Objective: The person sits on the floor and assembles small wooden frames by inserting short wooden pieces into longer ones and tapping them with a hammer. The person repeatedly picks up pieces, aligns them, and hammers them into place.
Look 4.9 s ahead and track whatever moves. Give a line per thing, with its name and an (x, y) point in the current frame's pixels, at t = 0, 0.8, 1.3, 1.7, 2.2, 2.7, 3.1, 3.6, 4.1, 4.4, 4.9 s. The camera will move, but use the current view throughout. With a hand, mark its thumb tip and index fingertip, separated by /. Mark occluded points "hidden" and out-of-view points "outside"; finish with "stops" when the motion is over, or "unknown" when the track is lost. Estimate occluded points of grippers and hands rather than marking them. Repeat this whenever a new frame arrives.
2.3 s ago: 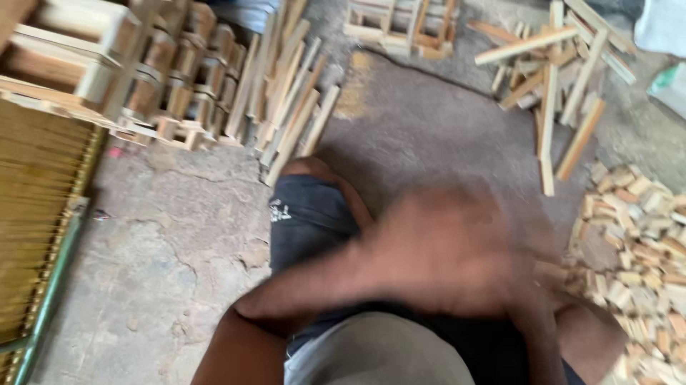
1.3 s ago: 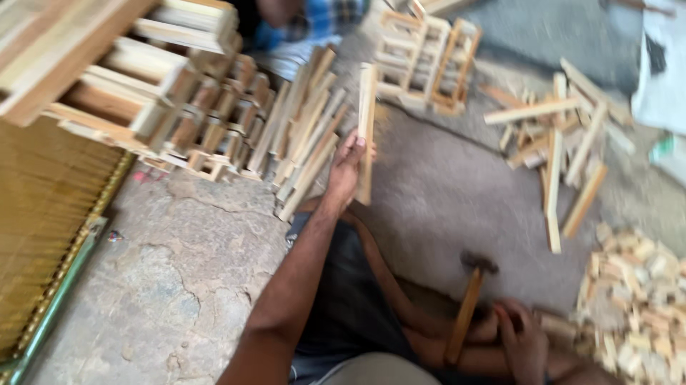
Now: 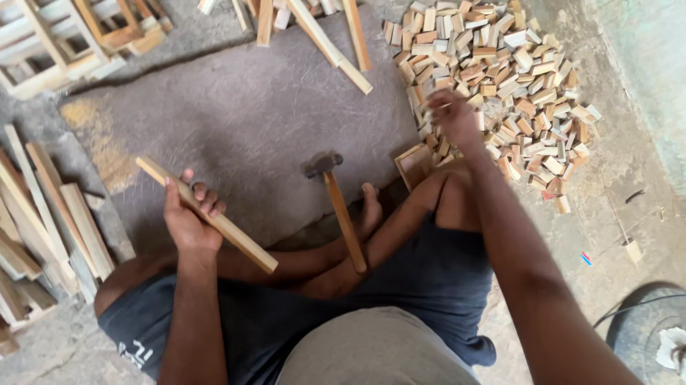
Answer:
hammer with wooden handle: (339, 209) (339, 209) (339, 209) (339, 209) (339, 209) (339, 209) (341, 189) (325, 177) (356, 243) stops
long wooden slat: (207, 215) (211, 206) (173, 167) (180, 144) (206, 203) (214, 207) (212, 214) (197, 214) (248, 194) (241, 201) (249, 201)
small wooden block: hidden (411, 91) (280, 173) (284, 192) (279, 179) hidden hidden hidden (179, 194) (171, 197) (182, 199)
left hand: (165, 182)/(189, 177) (160, 181)/(170, 157) (137, 137)/(123, 109) (189, 142)/(167, 117) (277, 190)/(270, 168) (278, 186)/(272, 170) (279, 189)/(274, 173) (260, 187)/(251, 169) (187, 201)/(173, 206) (180, 201)/(164, 208) (277, 195)/(268, 176)
right hand: (434, 112)/(428, 107) (413, 102)/(412, 85) (284, 182)/(279, 163) (285, 194)/(282, 186) (280, 182)/(273, 167) (296, 188)/(298, 158) (358, 223)/(368, 218) (343, 217)/(351, 200) (418, 136)/(416, 123) (434, 76)/(439, 58) (386, 129)/(397, 127)

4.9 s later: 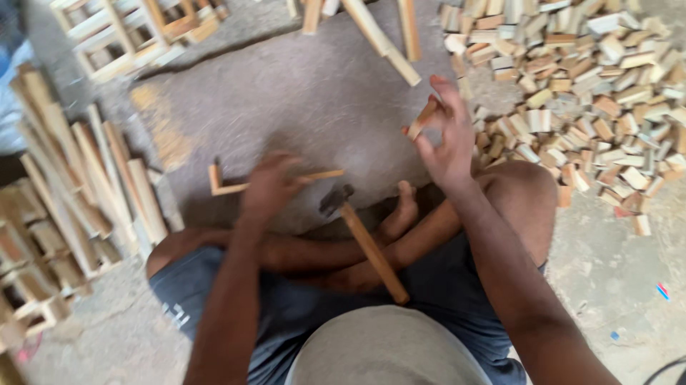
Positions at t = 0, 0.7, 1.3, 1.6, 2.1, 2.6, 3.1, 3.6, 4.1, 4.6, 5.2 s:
hammer with wooden handle: (364, 241) (364, 241) (364, 241) (364, 241) (460, 248) (378, 208) (359, 229) (328, 273) stops
long wooden slat: (277, 182) (246, 168) (259, 175) (260, 176) (258, 179) (243, 163) (277, 177) stops
small wooden block: (214, 176) (177, 187) hidden hidden hidden (261, 176) (217, 188) stops
small wooden block: (422, 118) (330, 155) (324, 158) (314, 155) (294, 149) (268, 141) (345, 153) (345, 153) (345, 153) (345, 153) hidden
long wooden slat: hidden hidden hidden hidden hidden hidden hidden (126, 181) (317, 173) (346, 209) (273, 164)
left hand: (302, 179)/(295, 159) (315, 161)/(301, 144) (324, 165)/(318, 146) (323, 165)/(318, 148) (324, 169)/(315, 139) (261, 164)/(246, 140) (177, 167)/(160, 169) (124, 170)/(101, 167) (248, 168)/(238, 165) (406, 201)/(409, 165) (342, 158)/(335, 139)
right hand: (409, 123)/(420, 122) (321, 166)/(321, 146) (323, 163)/(323, 147) (349, 199)/(362, 179) (382, 221)/(383, 213) (389, 229)/(392, 218) (384, 233)/(394, 235) (380, 216)/(383, 196) (346, 236)/(351, 214) (427, 221)/(455, 201) (389, 208)/(390, 190)

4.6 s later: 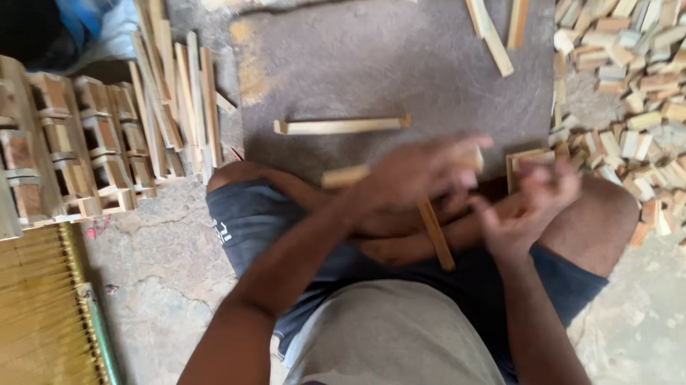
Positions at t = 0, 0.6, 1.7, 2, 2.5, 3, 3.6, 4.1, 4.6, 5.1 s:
hammer with wooden handle: (431, 222) (431, 222) (435, 147) (446, 155) (436, 172) (448, 171) (435, 159) (455, 154) (446, 142) (443, 140)
long wooden slat: (343, 126) (343, 126) (327, 123) (307, 134) (317, 143) (306, 138) hidden hidden hidden (341, 154)
small wooden block: (280, 126) (280, 126) (278, 123) (267, 134) (376, 145) hidden hidden hidden hidden (298, 31)
small wooden block: (405, 121) hidden hidden hidden hidden hidden hidden hidden hidden (398, 188)
long wooden slat: (399, 168) (333, 118) (333, 115) (322, 124) (319, 132) (314, 129) (320, 131) (321, 128) (317, 125) (373, 107)
left hand: (463, 171)/(474, 139) (400, 128)/(398, 108) (401, 128)/(398, 71) (407, 125)/(412, 97) (287, 131)/(262, 112) (381, 135)/(380, 119) (380, 133)/(376, 116) (387, 130)/(383, 113) (378, 132)/(380, 112) (288, 53)/(289, 51)
right hand: (479, 195)/(515, 179) (438, 183)/(442, 166) (444, 180)/(456, 173) (440, 192)/(446, 193) (427, 193)/(435, 199) (436, 190)/(443, 191) (425, 180)/(424, 187) (448, 188)/(461, 168) (441, 182)/(451, 181) (407, 171)/(417, 155)

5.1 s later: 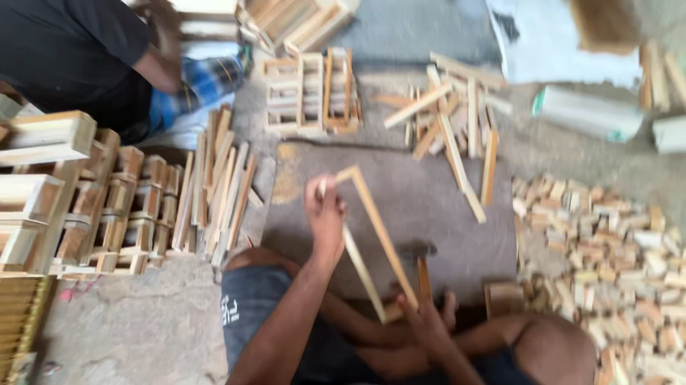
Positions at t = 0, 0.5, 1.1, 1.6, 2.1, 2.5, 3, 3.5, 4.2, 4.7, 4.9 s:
long wooden slat: (362, 267) (380, 214) hidden hidden hidden hidden hidden hidden hidden hidden hidden
small wooden block: (345, 175) (317, 208) hidden hidden hidden hidden hidden hidden hidden hidden hidden
small wooden block: (397, 310) (443, 189) hidden hidden hidden hidden hidden hidden hidden hidden hidden
long wooden slat: (385, 237) (378, 186) hidden hidden hidden hidden hidden hidden hidden hidden hidden
long pale wooden slat: hidden hidden hidden hidden hidden hidden (229, 214) (345, 218) (325, 276) (324, 272) (331, 270)
left hand: (335, 187)/(335, 186) (271, 191)/(273, 188) (268, 193)/(267, 190) (239, 203)/(233, 191) (226, 240)/(204, 231) (205, 244)/(194, 243) (256, 239)/(266, 212) (352, 243)/(358, 218) (306, 229)/(320, 226) (305, 225)/(322, 222) (311, 219)/(329, 217)
right hand: (402, 297)/(410, 285) (436, 164)/(432, 168) (244, 213)/(235, 202) (443, 283)/(446, 271) (396, 296)/(398, 287) (397, 296)/(399, 287) (424, 295)/(429, 279) (374, 282)/(363, 282) (443, 301)/(441, 293) (542, 238)/(536, 225) (530, 234)/(537, 230)

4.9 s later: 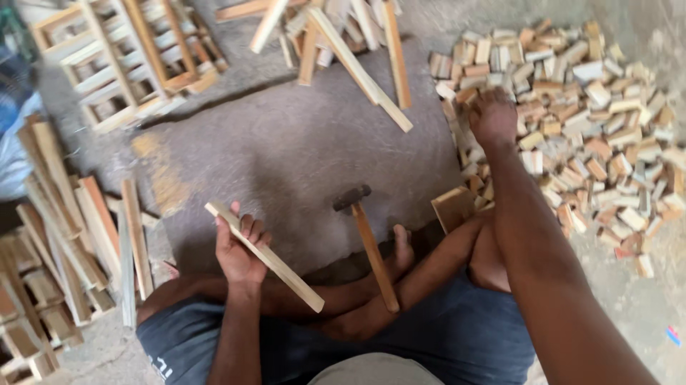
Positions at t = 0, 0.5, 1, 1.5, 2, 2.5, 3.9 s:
hammer with wooden handle: (372, 248) (372, 248) (372, 248) (372, 248) (372, 248) (476, 268) (367, 257)
long pale wooden slat: (265, 257) (253, 243) (218, 202) (240, 212) (244, 215) (242, 212) (277, 204)
small wooden block: (467, 97) (313, 231) (314, 191) (308, 188) hidden hidden (215, 204)
left hand: (213, 215)/(233, 200) (199, 220)/(210, 192) (243, 168)/(229, 149) (301, 198)/(296, 178) (303, 199)/(297, 185) (304, 198)/(298, 185) (217, 212)/(210, 218)
right hand: (470, 106)/(477, 97) (322, 231)/(320, 220) (312, 199)/(305, 182) (307, 195)/(303, 181) (354, 224)/(370, 197) (378, 268)/(381, 248) (465, 101)/(475, 71)

